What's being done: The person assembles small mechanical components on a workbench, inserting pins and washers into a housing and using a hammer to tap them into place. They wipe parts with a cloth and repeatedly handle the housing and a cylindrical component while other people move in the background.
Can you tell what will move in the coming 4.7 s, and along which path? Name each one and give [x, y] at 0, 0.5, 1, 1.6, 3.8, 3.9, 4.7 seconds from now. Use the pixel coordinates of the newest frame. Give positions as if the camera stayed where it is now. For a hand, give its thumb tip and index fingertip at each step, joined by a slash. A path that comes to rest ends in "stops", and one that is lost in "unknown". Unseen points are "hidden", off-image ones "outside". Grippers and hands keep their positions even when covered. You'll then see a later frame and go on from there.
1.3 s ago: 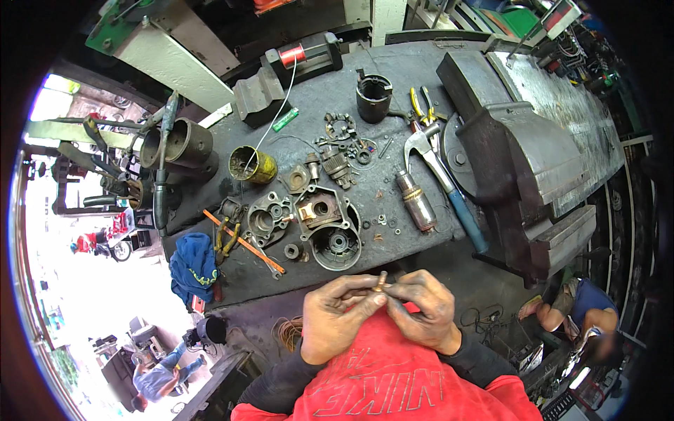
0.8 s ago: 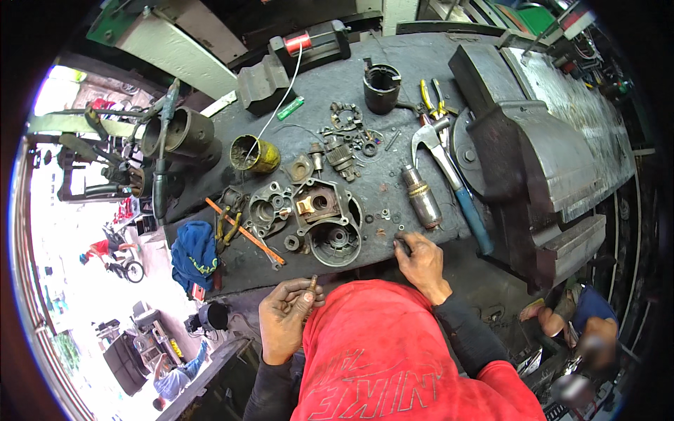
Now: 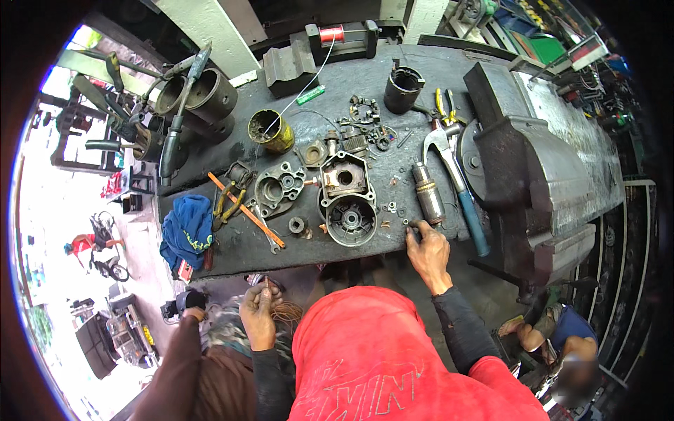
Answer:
small brass threaded pin: [265, 283] [273, 277] [278, 279] [288, 272] [258, 323] [253, 324] [296, 308]
left hand: [265, 288]/[269, 286] [273, 284]/[275, 281] [277, 285]/[279, 282] [287, 277]/[288, 273] [258, 335]/[245, 321] [251, 336]/[238, 321] [289, 315]/[284, 302]
right hand: [409, 230]/[413, 223] [393, 208]/[398, 198] [401, 225]/[405, 215] [404, 204]/[408, 194] [270, 327]/[263, 306] [263, 328]/[257, 308] [304, 311]/[303, 301]

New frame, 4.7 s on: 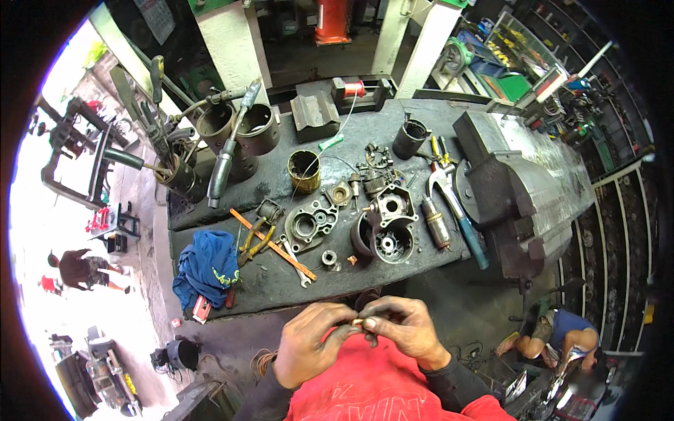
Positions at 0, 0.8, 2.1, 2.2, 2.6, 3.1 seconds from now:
small brass threaded pin: [358, 321] [311, 272] [433, 281] [433, 278] [432, 266] [447, 218]
left hand: [353, 328]/[351, 314] [327, 279]/[332, 275] [427, 281]/[423, 281] [426, 282]/[421, 282] [427, 267]/[424, 272] [406, 217]/[400, 203]
right hand: [364, 323]/[360, 315] [406, 247]/[407, 239] [438, 284]/[433, 263] [439, 284]/[434, 264] [438, 276]/[431, 254] [447, 224]/[446, 214]

